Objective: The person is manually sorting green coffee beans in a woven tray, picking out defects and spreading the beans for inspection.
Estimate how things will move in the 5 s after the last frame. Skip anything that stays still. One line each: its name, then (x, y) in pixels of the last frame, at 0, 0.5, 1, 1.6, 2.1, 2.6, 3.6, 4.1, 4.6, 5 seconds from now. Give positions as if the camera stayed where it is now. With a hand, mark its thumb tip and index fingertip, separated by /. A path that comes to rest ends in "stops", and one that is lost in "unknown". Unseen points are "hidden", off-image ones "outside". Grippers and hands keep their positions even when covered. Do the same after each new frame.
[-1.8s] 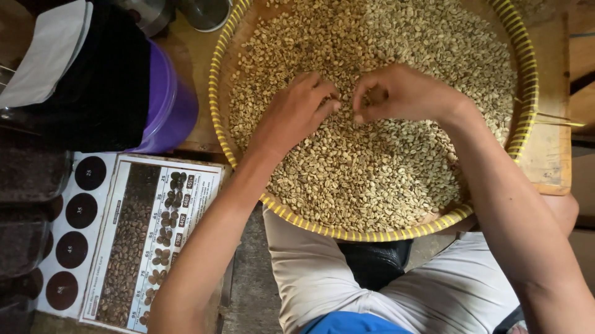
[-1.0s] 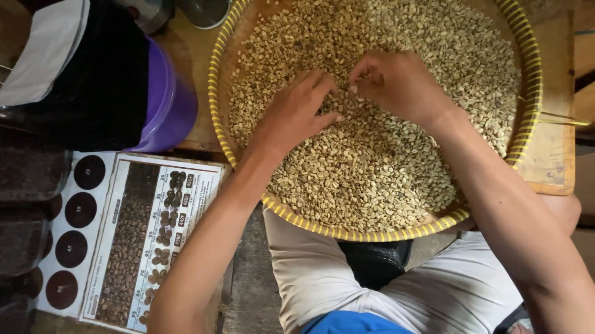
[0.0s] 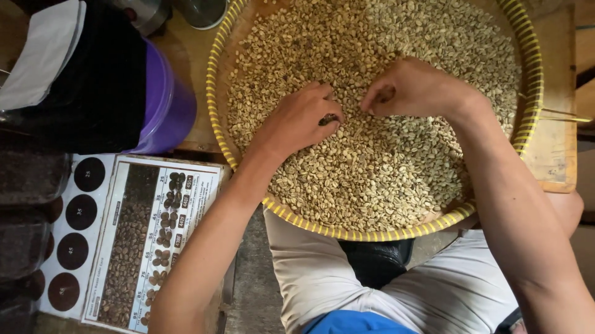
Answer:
left hand: (334, 124)/(338, 119) (335, 123)/(341, 116) (328, 105)/(332, 99) (306, 93)/(317, 85) (318, 104)/(319, 97) (315, 100)/(334, 83) (326, 105)/(327, 88) (312, 99)/(329, 91) (320, 101)/(323, 96) (319, 102)/(322, 97)
right hand: (380, 114)/(366, 109) (376, 119)/(366, 115) (364, 131)/(362, 120) (372, 86)/(360, 83) (359, 109)/(348, 104) (368, 79)/(355, 78) (369, 99)/(359, 93) (369, 104)/(357, 96) (356, 105)/(354, 101) (369, 54)/(359, 57)

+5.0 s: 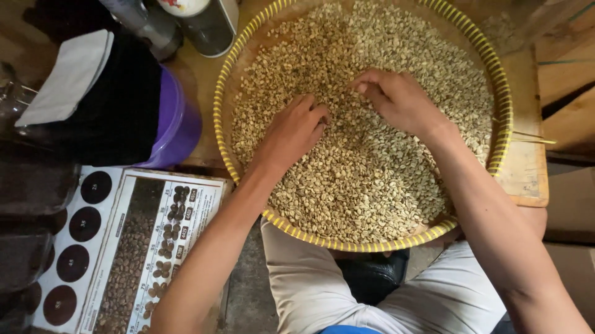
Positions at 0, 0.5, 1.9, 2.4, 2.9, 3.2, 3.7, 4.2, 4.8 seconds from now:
pile of green coffee beans: (361, 125) (361, 125) (361, 134) (367, 136) (359, 130) (358, 130) (362, 126) stops
left hand: (319, 126)/(321, 122) (319, 126)/(321, 121) (292, 81)/(281, 73) (380, 143)/(373, 111) (321, 107)/(333, 54) (314, 88)/(314, 61) (302, 98)/(304, 71) (316, 95)/(318, 78) (324, 92)/(320, 89)
right hand: (363, 86)/(355, 88) (374, 91)/(366, 75) (353, 122)/(337, 119) (395, 72)/(384, 62) (391, 71)/(382, 61) (383, 73)/(373, 68) (341, 83)/(342, 81) (417, 27)/(398, 19) (402, 25)/(383, 19)

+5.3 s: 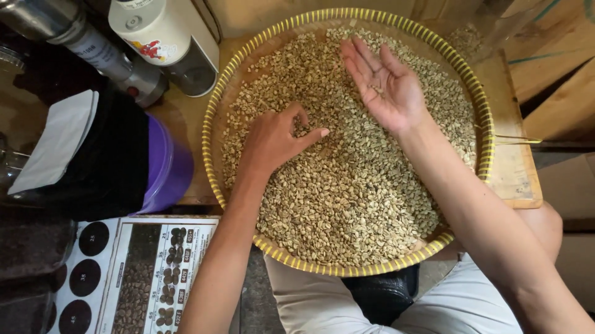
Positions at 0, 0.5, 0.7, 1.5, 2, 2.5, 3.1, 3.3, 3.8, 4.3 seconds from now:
left hand: (324, 135)/(303, 127) (293, 115)/(296, 98) (309, 136)/(304, 132) (328, 154)/(336, 150) (315, 113)/(313, 115) (318, 118)/(313, 116) (310, 121)/(313, 121) (322, 145)/(324, 141) (347, 166)/(351, 160) (345, 146)/(345, 143)
right hand: (388, 48)/(359, 40) (368, 66)/(355, 48) (367, 55)/(348, 61) (337, 96)/(335, 98) (330, 109)/(325, 120) (327, 112)/(330, 124) (364, 66)/(382, 79) (369, 64)/(375, 77) (359, 69)/(346, 71) (352, 74)/(342, 78)

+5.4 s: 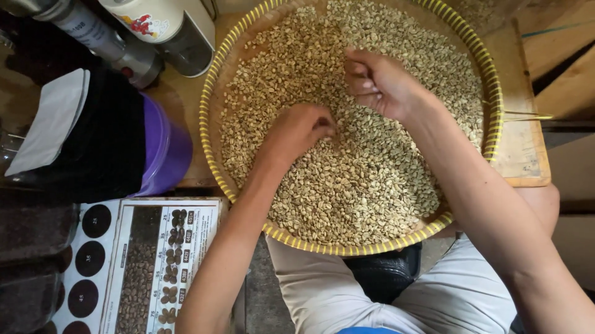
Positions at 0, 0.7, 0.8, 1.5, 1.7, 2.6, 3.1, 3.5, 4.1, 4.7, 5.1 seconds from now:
small handful of coffee beans: hidden hidden hidden hidden hidden (398, 53) (410, 55) hidden hidden hidden hidden
left hand: (326, 131)/(330, 128) (323, 126)/(327, 121) (327, 134)/(333, 130) (353, 163)/(354, 128) (341, 142)/(342, 134) (323, 120)/(322, 109) (322, 122)/(321, 109) (321, 125)/(323, 110) (296, 112)/(302, 106) (306, 106)/(306, 104) (315, 121)/(310, 105)
right hand: (351, 50)/(363, 73) (384, 35)/(380, 38) (388, 33)/(365, 32) (358, 49)/(346, 50) (357, 49)/(343, 50) (412, 16)/(384, 1) (435, 8)/outside (393, 28)/(388, 30) (338, 105)/(343, 102) (342, 138)/(342, 127) (335, 98)/(337, 87)

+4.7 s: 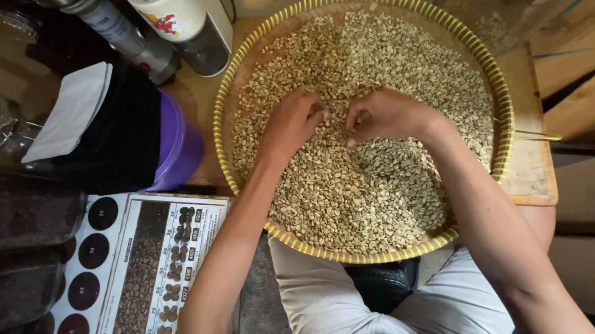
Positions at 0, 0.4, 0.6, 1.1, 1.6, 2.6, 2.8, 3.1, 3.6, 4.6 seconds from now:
left hand: (319, 112)/(318, 110) (327, 126)/(323, 111) (308, 110)/(309, 104) (307, 117)/(312, 112) (313, 115)/(317, 112) (326, 127)/(340, 118) (320, 116)/(323, 113) (332, 127)/(332, 119) (325, 123)/(328, 118) (321, 118)/(326, 112)
right hand: (352, 145)/(353, 134) (348, 106)/(350, 95) (351, 112)/(353, 102) (357, 111)/(352, 105) (345, 116)/(339, 113) (368, 64)/(384, 84) (352, 86)/(366, 105) (356, 133)/(356, 126) (357, 131)/(349, 126) (350, 105)/(366, 118)

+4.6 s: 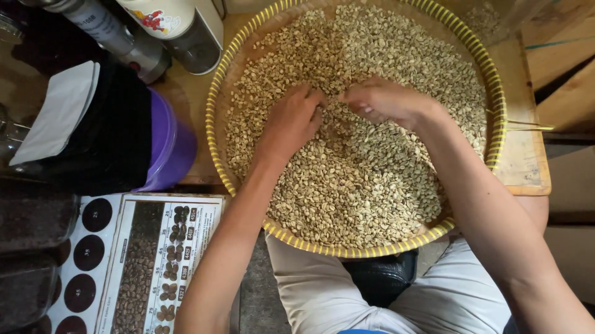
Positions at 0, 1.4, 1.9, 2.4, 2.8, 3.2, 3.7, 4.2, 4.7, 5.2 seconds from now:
small handful of coffee beans: hidden hidden (357, 93) (363, 93) (371, 90) (373, 86) (361, 95) (353, 104) (351, 104) (369, 85)
left hand: (316, 111)/(321, 105) (329, 125)/(334, 123) (324, 83)/(326, 74) (315, 88)/(327, 74) (319, 101)/(325, 94) (332, 131)/(336, 127) (320, 90)/(324, 79) (326, 100)/(338, 92) (332, 104)/(333, 99) (297, 91)/(294, 80)
right hand: (345, 97)/(361, 110) (341, 102)/(355, 109) (359, 60)/(330, 75) (358, 57)/(328, 76) (355, 77)/(340, 61) (362, 65)/(346, 57) (357, 55)/(324, 77) (352, 57)/(317, 95) (345, 65)/(317, 93) (360, 65)/(341, 57)

